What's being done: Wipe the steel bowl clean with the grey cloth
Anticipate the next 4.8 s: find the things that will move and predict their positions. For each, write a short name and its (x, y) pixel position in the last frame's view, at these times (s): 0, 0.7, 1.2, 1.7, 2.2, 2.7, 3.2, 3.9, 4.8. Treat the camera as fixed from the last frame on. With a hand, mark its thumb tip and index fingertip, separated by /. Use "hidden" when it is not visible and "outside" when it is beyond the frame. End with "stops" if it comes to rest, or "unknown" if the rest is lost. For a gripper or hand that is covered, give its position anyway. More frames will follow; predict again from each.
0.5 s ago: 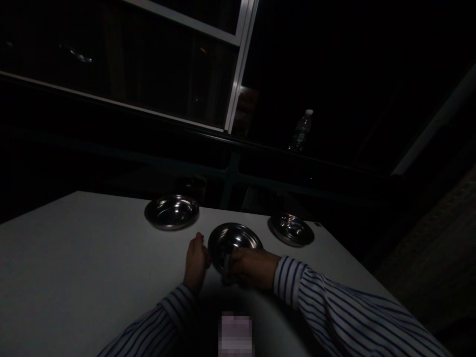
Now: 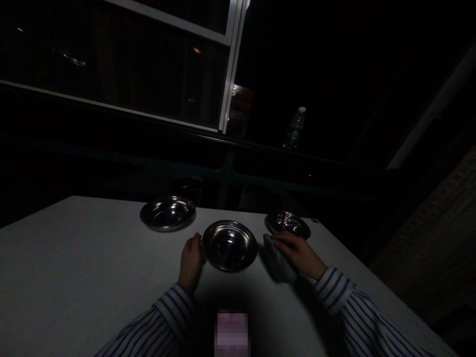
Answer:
grey cloth: (276, 261) (279, 261) (286, 248) (289, 254) (283, 234) (284, 240) (281, 231) (304, 248) (293, 227)
shallow steel bowl: (229, 245) (243, 238) stops
left hand: (200, 232)/(205, 243) (207, 232)/(206, 233) (291, 242)/(285, 240) (284, 234)/(285, 236) (280, 227)/(272, 215) (281, 224)/(278, 228) (275, 220)/(273, 220) (293, 248)/(292, 251) (289, 225)/(283, 223)
right hand: (274, 243)/(268, 240) (285, 247)/(279, 243) (290, 252)/(283, 242) (296, 241)/(288, 234) (290, 213)/(280, 213) (289, 217)/(282, 214) (293, 218)/(286, 220) (319, 216)/(308, 211) (312, 207)/(310, 194)

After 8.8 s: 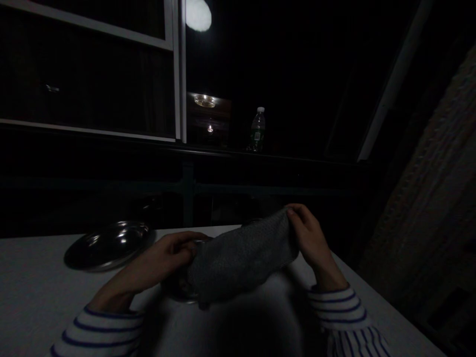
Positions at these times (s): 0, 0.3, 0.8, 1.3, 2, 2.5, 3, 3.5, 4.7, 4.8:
grey cloth: (244, 258) (256, 273) (259, 282) (239, 289) (248, 270) (242, 260) (232, 274) (250, 254) (247, 255) (246, 255)
shallow steel bowl: (190, 272) (190, 272) (190, 272) (190, 272) (190, 272) (190, 272) (190, 272) (199, 269) (200, 254) (202, 251)
left hand: (200, 250)/(210, 239) (208, 292)/(222, 275) (241, 276)/(246, 279) (240, 256)/(241, 255) (232, 264)/(233, 270) (235, 241)/(239, 234) (232, 251)/(239, 244) (215, 264)/(215, 269) (205, 236)/(207, 242) (203, 233)/(205, 238)
right hand: (288, 210)/(283, 210) (288, 212)/(280, 206) (276, 216)/(268, 210) (251, 255)/(245, 244) (256, 242)/(245, 239) (244, 237)/(237, 230) (239, 254)/(235, 230) (257, 232)/(256, 234) (253, 234)/(250, 234) (252, 233)/(248, 233)

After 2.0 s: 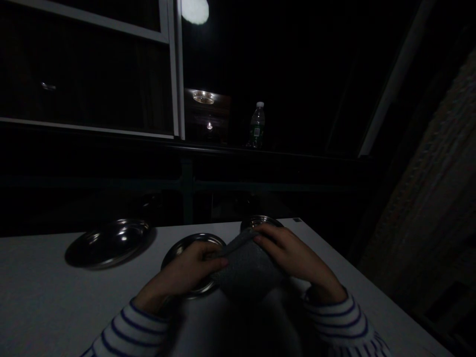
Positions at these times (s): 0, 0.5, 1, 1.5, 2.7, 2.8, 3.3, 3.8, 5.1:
grey cloth: (247, 266) (242, 256) (232, 270) (250, 250) (247, 251) (246, 251) (229, 236) (208, 262) (208, 253)
shallow steel bowl: (193, 263) (193, 263) (193, 263) (198, 265) (200, 250) (201, 247) (213, 253) (206, 240) (205, 240)
left hand: (231, 260)/(233, 266) (234, 237)/(238, 230) (231, 247)/(238, 240) (214, 260)/(215, 265) (205, 233)/(206, 239) (203, 230)/(204, 235) (209, 226)/(216, 230) (207, 224)/(208, 235) (206, 226)/(211, 231)
right hand: (256, 238)/(244, 236) (243, 233)/(237, 227) (238, 250)/(235, 227) (257, 228)/(255, 230) (253, 230)/(250, 231) (251, 230)/(248, 230) (223, 250)/(218, 238) (213, 260)/(208, 243) (211, 264)/(206, 243)

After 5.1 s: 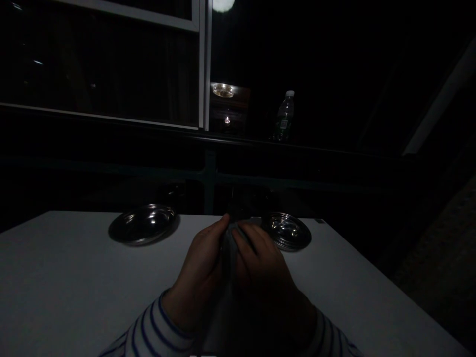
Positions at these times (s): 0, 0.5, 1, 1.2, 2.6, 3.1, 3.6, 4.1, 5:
grey cloth: (234, 243) (238, 238) (242, 234) (246, 236) (238, 248) (235, 246) (236, 245) (247, 240) (250, 237)
shallow steel bowl: (235, 230) (235, 232) (234, 233) (234, 234) (234, 240) (237, 239) (238, 238) (239, 238) (242, 237)
right hand: (237, 254)/(231, 233) (236, 255)/(231, 237) (236, 261)/(229, 243) (232, 270)/(223, 254) (244, 255)/(235, 239) (236, 262)/(228, 246) (236, 263)/(229, 247) (239, 266)/(231, 251) (237, 264)/(229, 248)

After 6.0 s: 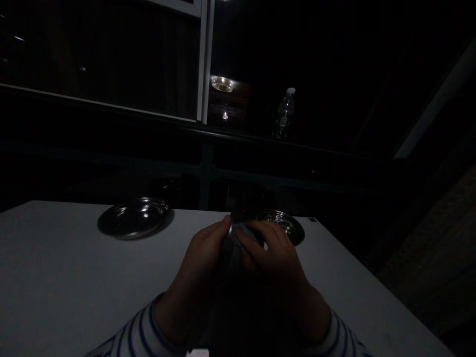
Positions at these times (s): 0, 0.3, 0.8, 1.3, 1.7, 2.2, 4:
left hand: (237, 216)/(242, 222) (229, 214)/(237, 217) stops
right hand: (242, 248)/(234, 233) (242, 248)/(234, 232) (246, 246)/(238, 234) (237, 261)/(229, 250) (233, 264)/(227, 252) (232, 257)/(225, 246) (237, 256)/(229, 243)

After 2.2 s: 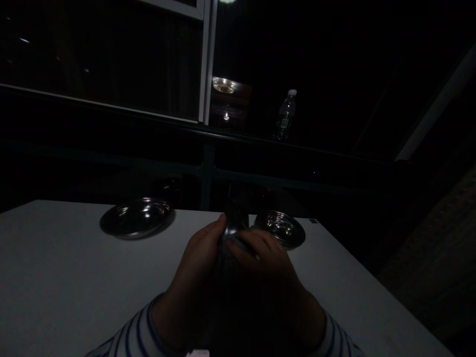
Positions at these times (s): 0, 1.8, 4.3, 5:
right hand: (235, 258)/(227, 247) (239, 257)/(231, 243) stops

